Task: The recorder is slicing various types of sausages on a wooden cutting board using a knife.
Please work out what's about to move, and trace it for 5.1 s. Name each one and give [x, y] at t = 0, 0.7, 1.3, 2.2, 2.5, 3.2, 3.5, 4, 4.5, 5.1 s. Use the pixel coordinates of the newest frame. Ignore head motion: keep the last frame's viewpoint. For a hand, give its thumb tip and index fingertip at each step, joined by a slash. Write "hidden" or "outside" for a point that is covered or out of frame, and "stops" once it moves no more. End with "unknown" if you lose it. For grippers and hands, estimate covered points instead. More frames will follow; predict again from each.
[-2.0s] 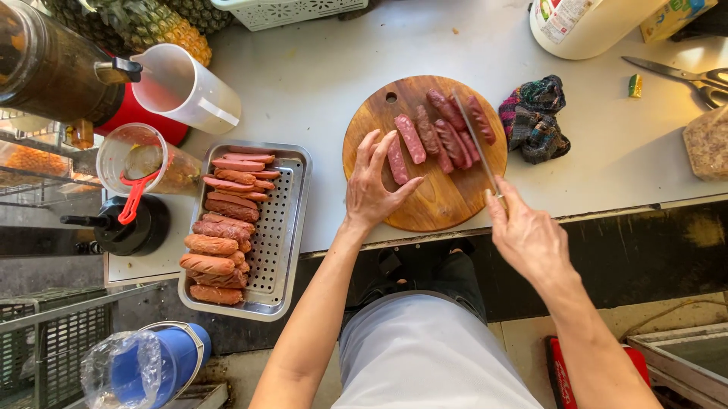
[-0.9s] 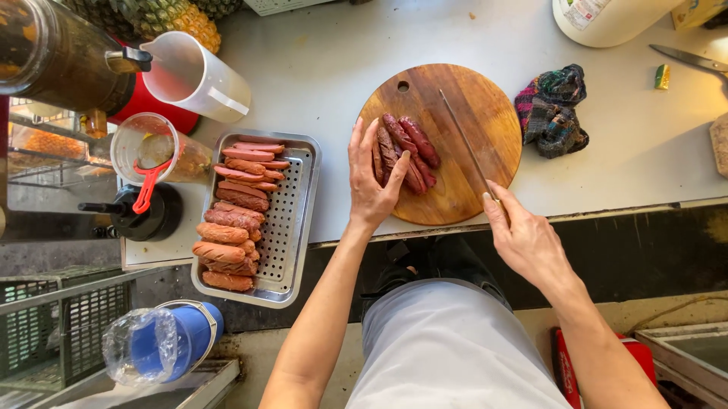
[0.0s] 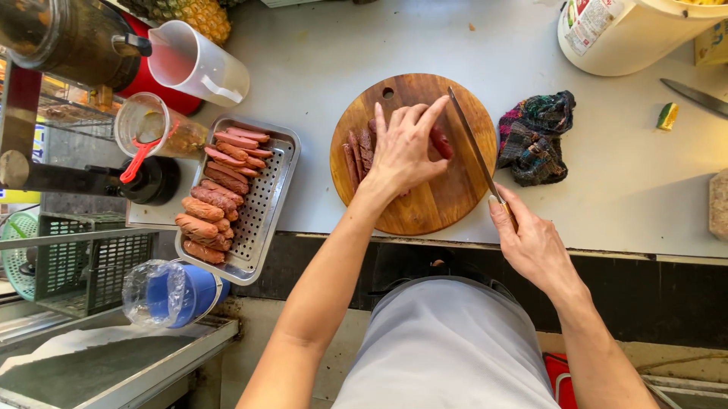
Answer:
long kitchen knife: [475, 149] [463, 137] [454, 136] [456, 145] [450, 135] [449, 139] [452, 146] [445, 131] [446, 139] [451, 140]
dark red scored sausage piece: [441, 141] [449, 135] [448, 134] [444, 128] [441, 128] [438, 130] [435, 129] [433, 126] [439, 122] [448, 117]
dark red sausage piece: [396, 134] [396, 134] [396, 134] [396, 134] [396, 134] [396, 134] [396, 134] [396, 134] [405, 138] [434, 133]
left hand: [444, 168]/[440, 96] [452, 166]/[443, 128] [448, 165]/[439, 128] [445, 166]/[437, 129] [446, 165]/[437, 130] [446, 166]/[435, 130] [445, 165]/[434, 130] [445, 165]/[434, 132] [419, 148]/[398, 118] [432, 162]/[418, 132]
right hand: [494, 205]/[499, 186] [484, 192]/[489, 177] [478, 192]/[482, 175] [480, 197]/[482, 182] [477, 185]/[479, 172] [473, 193]/[478, 178] [476, 198]/[481, 184] [465, 183]/[470, 169] [473, 192]/[476, 178] [473, 191]/[479, 181]

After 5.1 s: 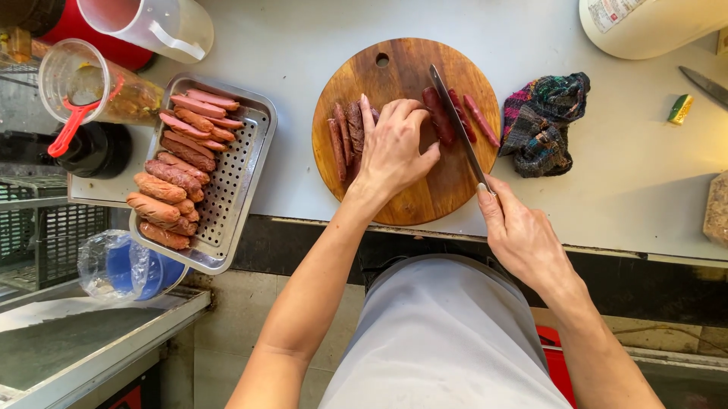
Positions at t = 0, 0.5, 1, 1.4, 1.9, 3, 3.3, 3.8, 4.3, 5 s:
long kitchen knife: [461, 130] [451, 122] [451, 119] [449, 118] [446, 112] [449, 127] [444, 120] [459, 105] [458, 117] [444, 111]
dark red sausage piece: [439, 115] [441, 116] [441, 117] [439, 115] [436, 110] [431, 113] [427, 111] [454, 98] stops
mottled dark red sausage piece: [375, 111] [375, 111] [375, 111] [375, 111] [375, 111] [375, 111] [375, 111] [375, 111] [407, 123] [429, 106]
left hand: [435, 151]/[422, 115] [444, 153]/[430, 103] [441, 147]/[434, 103] [439, 147]/[433, 101] [440, 149]/[434, 103] [436, 149]/[428, 102] [435, 151]/[428, 106] [432, 144]/[408, 90] [421, 145]/[388, 61] [435, 141]/[426, 97]
right hand: [482, 192]/[487, 177] [473, 186]/[479, 170] [473, 184]/[478, 168] [471, 184]/[478, 169] [468, 178]/[473, 165] [469, 193]/[475, 177] [463, 184]/[469, 167] [476, 174]/[481, 157] [479, 181]/[482, 170] [465, 177]/[471, 161]

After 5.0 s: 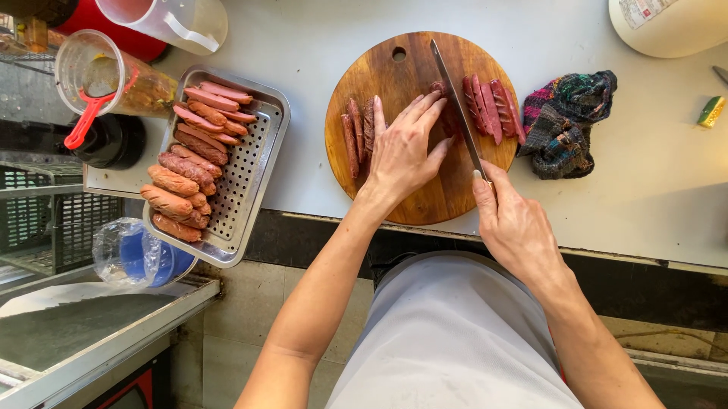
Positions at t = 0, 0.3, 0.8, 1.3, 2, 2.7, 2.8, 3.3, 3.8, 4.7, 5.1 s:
mottled dark red sausage piece: [446, 108] [444, 108] [442, 106] [437, 102] [438, 107] [432, 106] [430, 105] [438, 114] [438, 114] hidden hidden
left hand: [449, 142]/[441, 96] [447, 141]/[440, 95] [446, 142]/[441, 94] [445, 144]/[440, 98] [443, 144]/[437, 100] [440, 146]/[436, 103] [440, 146]/[436, 103] [424, 150]/[409, 128] [423, 164]/[408, 143] [446, 154]/[439, 109] [448, 152]/[437, 106]
right hand: [480, 181]/[485, 164] [477, 180]/[483, 164] [478, 182]/[485, 167] [472, 173]/[480, 156] [475, 185]/[481, 164] [471, 191]/[478, 170] [465, 180]/[471, 159] [478, 190]/[483, 171] [475, 191]/[483, 175] [478, 186]/[485, 169] [478, 187]/[484, 166]

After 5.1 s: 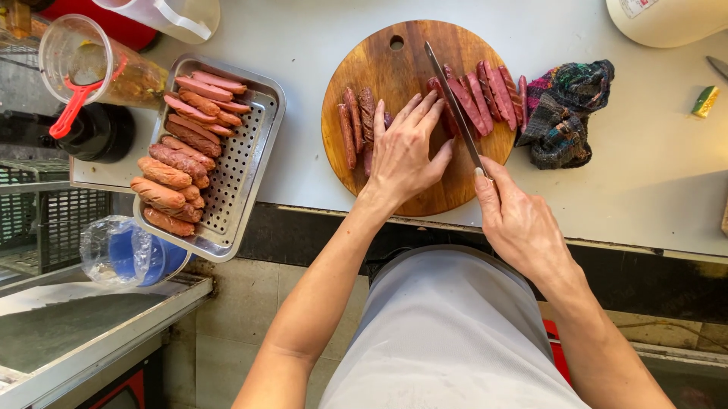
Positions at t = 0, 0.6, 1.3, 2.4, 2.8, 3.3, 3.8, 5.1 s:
long kitchen knife: [455, 110] [454, 110] [452, 102] [456, 123] [442, 98] [462, 100] [568, 71] [602, 145]
left hand: [449, 144]/[438, 97] [448, 140]/[438, 95] [447, 141]/[438, 98] [443, 140]/[435, 99] [441, 140]/[435, 99] [442, 135]/[431, 95] [501, 105]/[498, 87] [537, 128]/[533, 113]
right hand: [481, 178]/[486, 158] [480, 179]/[485, 159] [475, 171]/[480, 154] [478, 191]/[484, 170] [464, 165]/[468, 144] [480, 172]/[488, 143] [537, 152]/[577, 118] [585, 215]/[598, 191]

